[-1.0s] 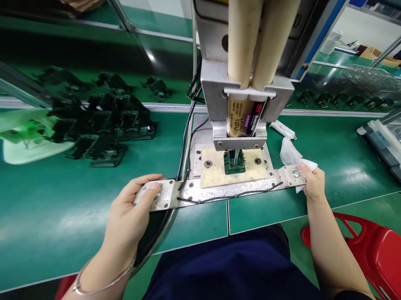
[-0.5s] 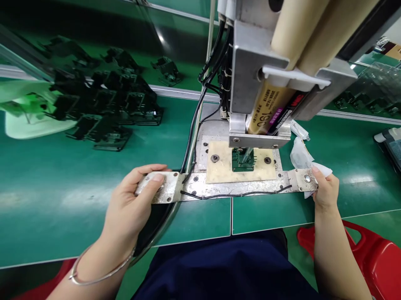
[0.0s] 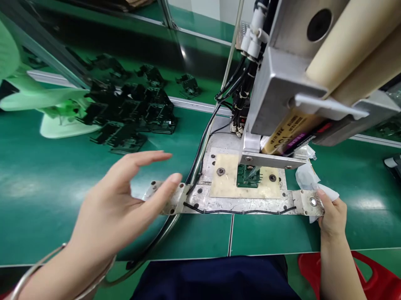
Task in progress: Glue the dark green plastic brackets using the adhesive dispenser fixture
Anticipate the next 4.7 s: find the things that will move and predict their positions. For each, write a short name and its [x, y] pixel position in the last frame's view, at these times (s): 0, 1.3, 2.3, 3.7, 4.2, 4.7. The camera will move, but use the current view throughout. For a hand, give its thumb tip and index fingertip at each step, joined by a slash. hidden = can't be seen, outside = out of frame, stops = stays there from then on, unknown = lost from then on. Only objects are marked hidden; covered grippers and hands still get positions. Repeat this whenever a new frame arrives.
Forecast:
dark green plastic bracket: [248, 176] outside outside hidden hidden hidden
white wiping cloth: [325, 197] outside outside [326, 211] [321, 208] [320, 208]
left hand: [183, 176]/[174, 158] [252, 281]/outside outside/[229, 294] unknown
right hand: [318, 190]/[314, 190] outside outside [317, 201]/[313, 207] [311, 200]/[307, 200] [313, 198]/[306, 196]

